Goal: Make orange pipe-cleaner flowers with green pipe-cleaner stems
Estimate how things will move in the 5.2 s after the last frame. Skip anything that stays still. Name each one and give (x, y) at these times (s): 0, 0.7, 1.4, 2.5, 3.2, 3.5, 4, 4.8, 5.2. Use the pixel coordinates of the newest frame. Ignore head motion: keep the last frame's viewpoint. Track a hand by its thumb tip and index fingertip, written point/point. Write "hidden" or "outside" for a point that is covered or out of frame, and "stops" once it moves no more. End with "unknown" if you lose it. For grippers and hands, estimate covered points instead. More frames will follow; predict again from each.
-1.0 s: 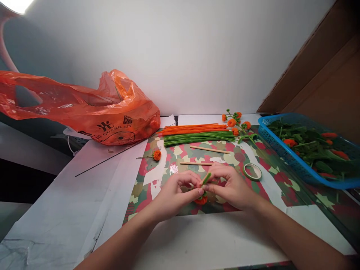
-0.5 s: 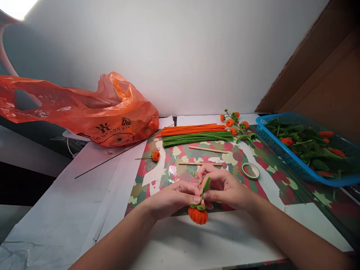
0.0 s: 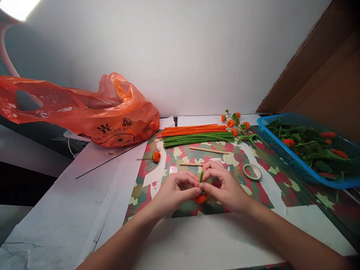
orange pipe-cleaner flower with green stem: (201, 195) (196, 204) (195, 215) (190, 173) (187, 172) (188, 172) (194, 169) (192, 168) (188, 171)
left hand: (204, 190)/(202, 193) (202, 198)/(201, 202) (202, 209)/(199, 209) (199, 178)/(198, 182) (200, 177)/(194, 179) (199, 176)/(198, 176) (204, 178)/(203, 182) (199, 175)/(199, 177) (200, 176)/(196, 180)
right hand: (200, 183)/(203, 188) (201, 190)/(201, 194) (204, 195)/(206, 201) (196, 188)/(195, 192) (196, 186)/(198, 189) (198, 186)/(203, 190) (202, 191)/(200, 192) (196, 188)/(197, 192) (193, 191)/(196, 196)

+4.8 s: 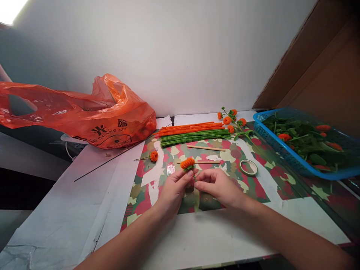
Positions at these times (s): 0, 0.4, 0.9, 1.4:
right hand: (192, 185)/(194, 189) (189, 188)/(192, 193) (188, 187)/(194, 191) (190, 194)/(196, 196)

